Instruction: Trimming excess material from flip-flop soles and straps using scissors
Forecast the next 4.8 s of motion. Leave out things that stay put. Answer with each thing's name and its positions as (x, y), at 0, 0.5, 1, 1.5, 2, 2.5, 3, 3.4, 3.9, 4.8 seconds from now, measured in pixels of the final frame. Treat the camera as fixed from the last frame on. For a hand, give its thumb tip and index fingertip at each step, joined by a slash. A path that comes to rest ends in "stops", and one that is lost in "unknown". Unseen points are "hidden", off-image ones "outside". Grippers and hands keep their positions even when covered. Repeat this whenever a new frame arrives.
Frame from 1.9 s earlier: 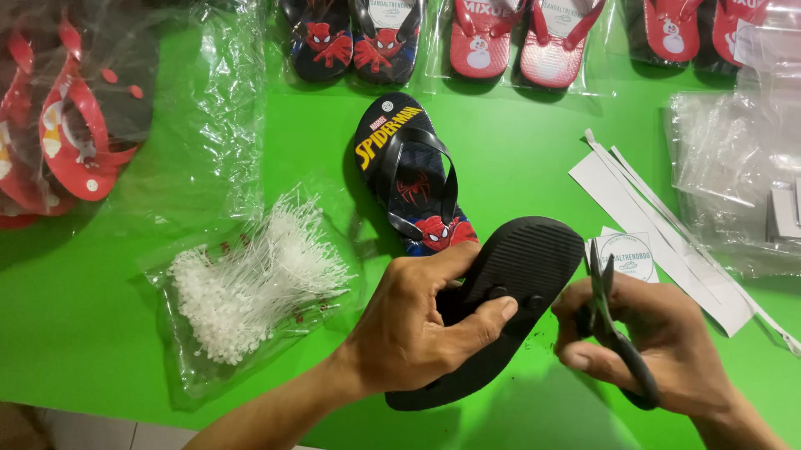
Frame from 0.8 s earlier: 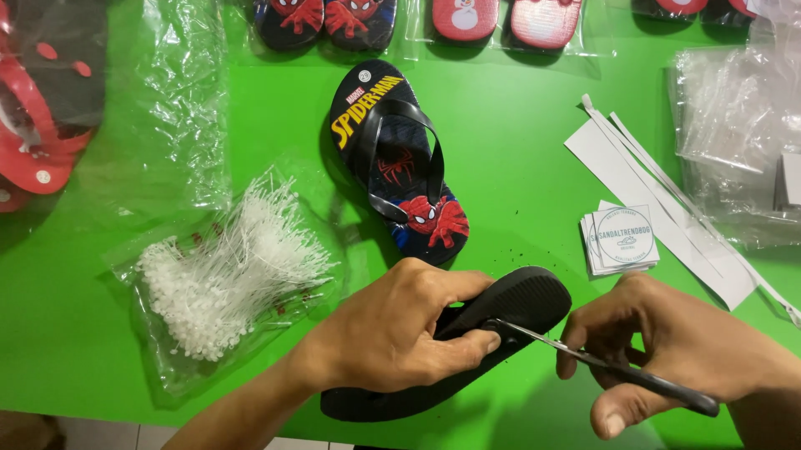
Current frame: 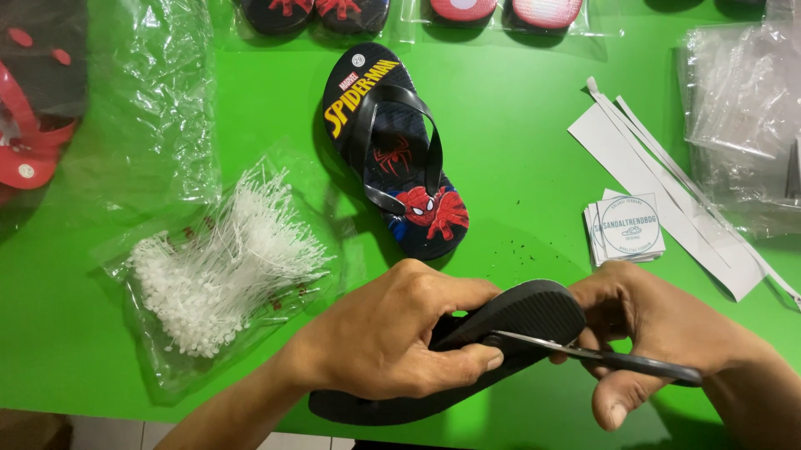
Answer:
black-handled scissors: (591, 355) (601, 362) (614, 367) (620, 377) (596, 389) (590, 397) (593, 395) (668, 354) (618, 354) (605, 302)
black Spider-Man flip-flop (right foot): (448, 356) (449, 364) (441, 380) (436, 388) (445, 383) (433, 402) (429, 410) (451, 375) (440, 385) (428, 380)
left hand: (493, 358)/(490, 343) (495, 368)/(493, 353) (490, 382)/(463, 364) (489, 398)/(461, 374) (489, 398)/(478, 370) (486, 424)/(494, 380) (483, 437)/(491, 392) (493, 369)/(471, 349) (499, 311)/(432, 329) (498, 314)/(434, 327)
right hand: (611, 416)/(563, 368) (603, 432)/(577, 377) (609, 446)/(623, 369) outside/(613, 390) outside/(611, 374) (570, 421)/(585, 354) (582, 416)/(594, 350) (636, 441)/(656, 337) (587, 349)/(602, 313) (556, 347)/(538, 264)

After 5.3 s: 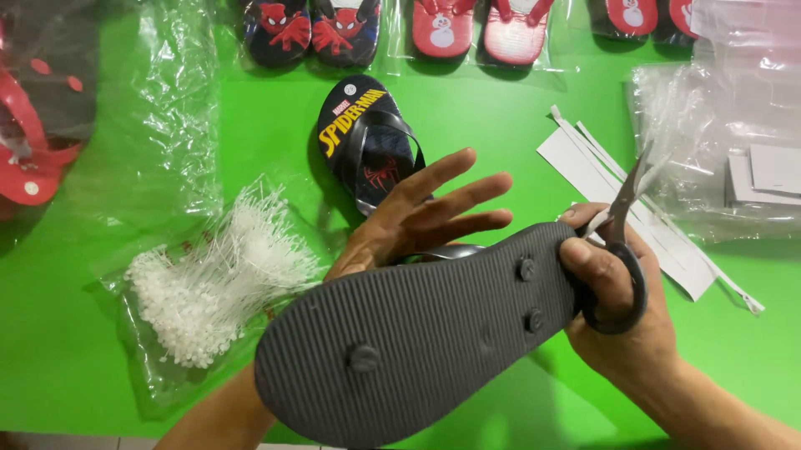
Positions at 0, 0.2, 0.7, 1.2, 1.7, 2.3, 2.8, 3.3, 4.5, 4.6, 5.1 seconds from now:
black-handled scissors: (613, 244) (631, 244) (537, 278) (490, 340) (480, 349) (488, 342) (483, 345) (483, 349) (509, 318) (510, 319) (500, 321)
black Spider-Man flip-flop (right foot): (419, 335) (416, 301) (385, 203) (348, 227) (346, 278) (347, 303) (351, 294) (349, 293) (409, 137) stops
left hand: (383, 255)/(466, 156) (387, 232)/(440, 152) (474, 327)/(478, 226) (440, 316)/(463, 232) (474, 402)/(477, 289) outside/(454, 366) (465, 276)/(445, 222) (454, 275)/(461, 229) (476, 272)/(477, 225) (476, 272)/(479, 231) (471, 266)/(476, 239)
right hand: (575, 249)/(569, 231) (593, 236)/(588, 223) (484, 293)/(496, 275) (457, 362)/(473, 337) (450, 369)/(464, 364) (456, 363)/(486, 366) (449, 361)/(462, 367) (447, 374)/(461, 377) (472, 334)/(490, 326) (470, 334)/(494, 330) (460, 335)/(484, 334)

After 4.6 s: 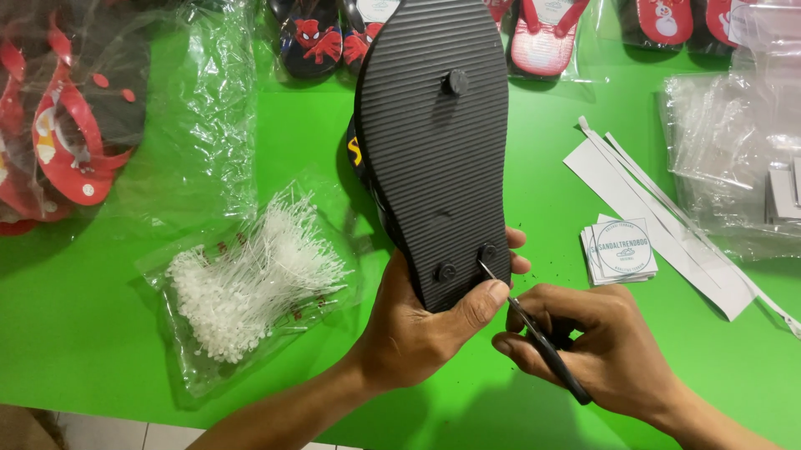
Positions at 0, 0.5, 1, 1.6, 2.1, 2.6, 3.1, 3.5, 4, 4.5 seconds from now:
black-handled scissors: (536, 333) (525, 333) (535, 333) (545, 330) (542, 331) (580, 333) (580, 335) (577, 334) (581, 356) (624, 324)
black Spider-Man flip-flop (right foot): (438, 150) (443, 151) (447, 150) (461, 147) (464, 147) (530, 160) (559, 189) (557, 198) (596, 258) (570, 214)
left hand: (503, 284)/(507, 243) (498, 278)/(504, 252) (507, 289)/(511, 252) (508, 285)/(504, 256) (501, 276)/(501, 256) (507, 308)/(498, 287) (504, 317)/(464, 293) (512, 338)/(494, 302) (523, 344)/(464, 327) (501, 300)/(480, 269)
right hand: (494, 346)/(519, 342) (484, 346)/(509, 346) (495, 355)/(517, 339) (510, 344)/(532, 336) (503, 344)/(518, 338) (542, 343)/(566, 317) (550, 345)/(548, 318) (546, 346)/(570, 336) (559, 352)/(598, 361) (574, 345)/(604, 305)

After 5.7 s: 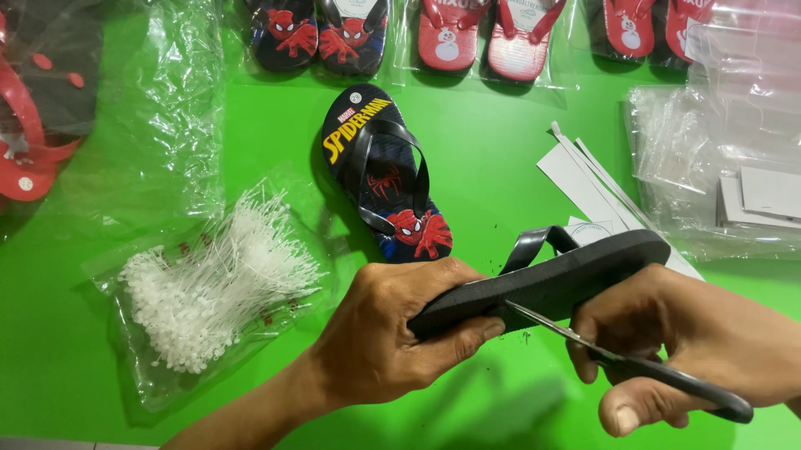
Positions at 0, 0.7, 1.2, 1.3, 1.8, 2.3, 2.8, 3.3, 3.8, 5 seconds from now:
black-handled scissors: (613, 357) (614, 367) (600, 364) (602, 364) (601, 346) (594, 348) (628, 369) (606, 311) (577, 311) (571, 336)
black Spider-Man flip-flop (right foot): (541, 288) (543, 308) (551, 316) (552, 316) (539, 311) (528, 306) (533, 317) (469, 341) (472, 357) (453, 376)
left hand: (495, 325)/(491, 301) (497, 345)/(476, 327) (491, 357)/(481, 331) (492, 355)/(480, 331) (488, 348)/(475, 326) (485, 343)/(468, 317) (487, 348)/(475, 324) (459, 284)/(454, 289) (465, 279)/(452, 301) (469, 285)/(441, 309)
right hand: (598, 426)/(593, 390) (594, 436)/(584, 368) (561, 373)/(600, 345) (558, 370)/(607, 344) (606, 356)/(609, 318) (594, 355)/(599, 315) (594, 432)/(605, 390) (632, 315)/(598, 271) (564, 314)/(571, 281) (604, 321)/(574, 308)

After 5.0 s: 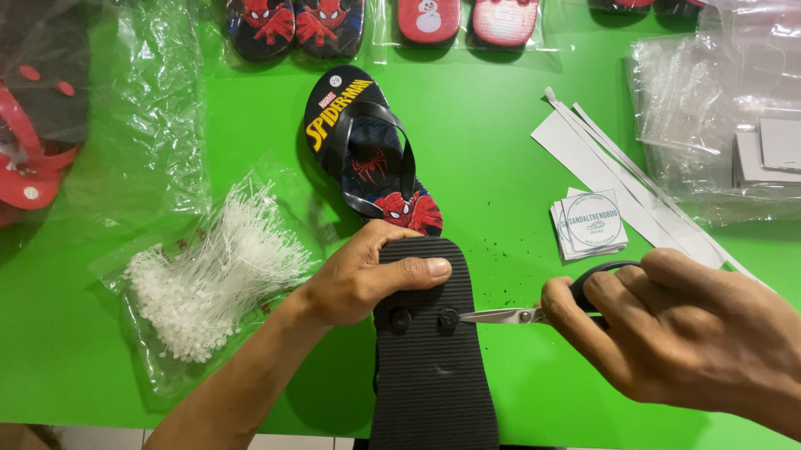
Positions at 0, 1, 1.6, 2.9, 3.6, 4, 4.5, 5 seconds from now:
black-handled scissors: (556, 315) (571, 311) (565, 311) (575, 318) (575, 326) (627, 323) (590, 331) (511, 246)
black Spider-Man flip-flop (right foot): (432, 360) (440, 353) (439, 350) (439, 353) (442, 361) (442, 350) (449, 359) (450, 341)
left hand: (445, 268)/(421, 293) (435, 257)/(421, 292) (435, 258)/(416, 286) (434, 252)/(412, 287) (453, 267)/(426, 297) (435, 252)/(413, 286) (443, 262)/(424, 297) (428, 231)/(421, 265)
right hand: (588, 299)/(560, 286) (574, 314)/(571, 284) (557, 302)/(577, 283) (570, 320)/(584, 284) (599, 327)/(571, 282) (628, 360)/(624, 271) (641, 324)/(598, 292) (469, 287)/(471, 250)

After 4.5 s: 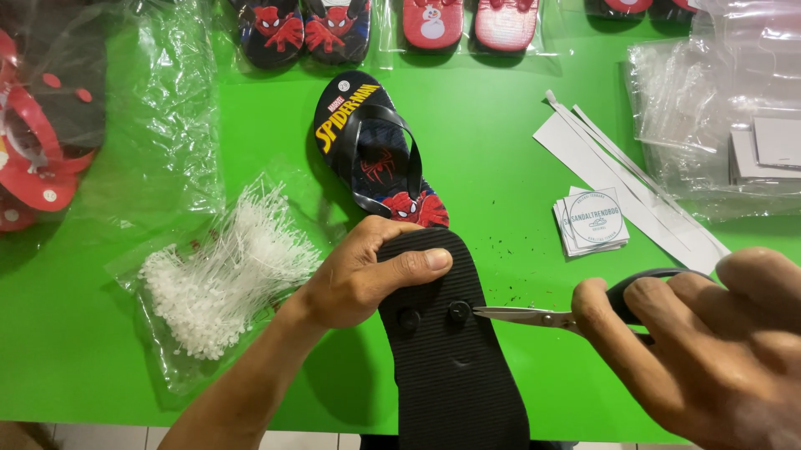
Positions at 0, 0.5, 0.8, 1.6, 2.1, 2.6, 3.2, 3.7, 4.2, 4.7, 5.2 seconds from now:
black-handled scissors: (588, 323) (511, 243) (475, 215) (676, 108) (655, 228) (638, 282) (658, 250) (650, 251) (648, 243) (662, 241) (659, 233)
black Spider-Man flip-flop (right foot): (453, 350) (458, 330) (437, 302) (374, 148) (458, 147) (471, 145) (465, 138) (461, 129) (448, 122) stops
black Spider-Man flip-flop (left foot): (379, 161) (379, 161) (379, 161) (379, 161) (379, 161) (379, 161) (369, 158) (360, 158) (340, 153) (341, 162) (341, 162)
left hand: (446, 258)/(427, 293) (430, 228)/(424, 262) (399, 206)/(396, 237) (244, 163)/(266, 160) (430, 208)/(467, 189) (474, 182)/(483, 177) (474, 242)/(468, 172) (472, 235)/(465, 166) (457, 220)/(451, 184) (548, 278)/(528, 208) (520, 312)/(512, 248)
right hand: (637, 313)/(595, 284) (471, 283)/(472, 248) (435, 251)/(441, 223) (573, 129)/(604, 72) (607, 250)/(618, 179) (635, 318)/(626, 251) (642, 290)/(652, 223) (633, 288)/(644, 226) (628, 280)/(646, 219) (639, 272)/(662, 218) (632, 256)/(672, 210)

